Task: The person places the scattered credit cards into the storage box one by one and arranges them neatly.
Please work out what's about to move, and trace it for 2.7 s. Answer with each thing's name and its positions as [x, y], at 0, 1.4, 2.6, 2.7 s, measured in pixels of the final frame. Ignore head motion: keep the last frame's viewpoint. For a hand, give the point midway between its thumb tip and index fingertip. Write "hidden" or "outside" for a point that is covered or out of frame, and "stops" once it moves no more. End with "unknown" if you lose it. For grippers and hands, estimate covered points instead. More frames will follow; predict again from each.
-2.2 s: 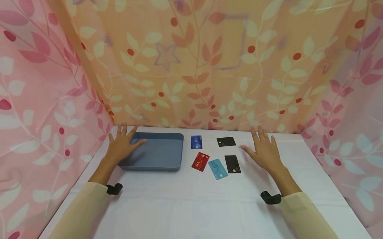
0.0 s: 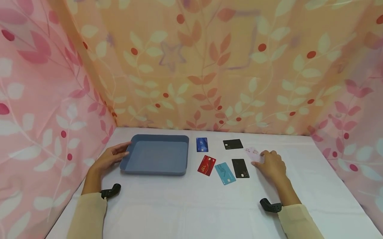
pale pink card: [253, 154] [253, 156] [246, 146] [243, 146]
right hand: [257, 161] [262, 159] [256, 150] [254, 150]

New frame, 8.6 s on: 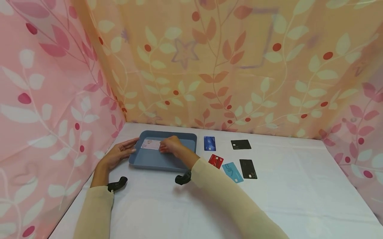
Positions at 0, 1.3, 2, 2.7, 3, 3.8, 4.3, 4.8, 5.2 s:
right hand: [158, 144] [167, 154] [192, 157] [222, 157] [233, 156] [250, 164] [251, 169] stops

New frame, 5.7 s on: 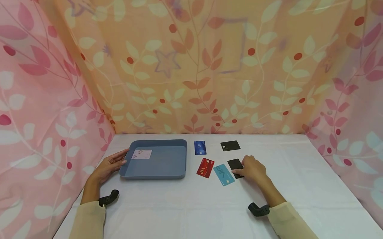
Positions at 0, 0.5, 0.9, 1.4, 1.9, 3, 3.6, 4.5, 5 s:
black card: [236, 169] [236, 167] [238, 165] [238, 163] [235, 155] [212, 152] [197, 152] [175, 153] [167, 155]
right hand: [239, 170] [239, 170] [241, 168] [243, 166] [241, 157] [221, 149] [207, 150] [185, 152] [177, 152]

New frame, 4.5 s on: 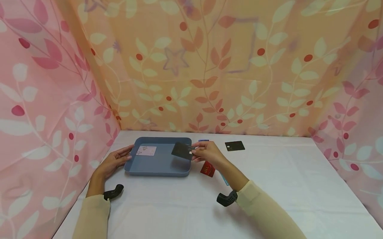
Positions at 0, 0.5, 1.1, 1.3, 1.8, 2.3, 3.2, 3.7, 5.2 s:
black card: [183, 151] [174, 152] [167, 152] [166, 151] stops
right hand: [191, 150] [182, 150] [173, 150] [171, 149] [170, 149] [170, 148] [170, 149] [169, 150] [168, 153]

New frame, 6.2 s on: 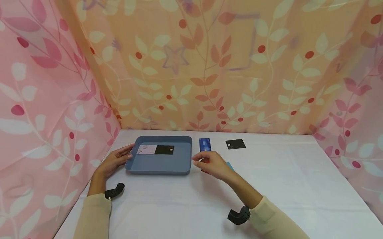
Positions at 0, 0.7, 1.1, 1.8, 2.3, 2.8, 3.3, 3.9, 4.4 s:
light blue card: [230, 165] [230, 165] [230, 165] [230, 165] [229, 173] [227, 172] [226, 172] [226, 175] [225, 175]
right hand: [192, 162] [211, 161] [221, 162] [228, 168] [231, 174] [230, 178] stops

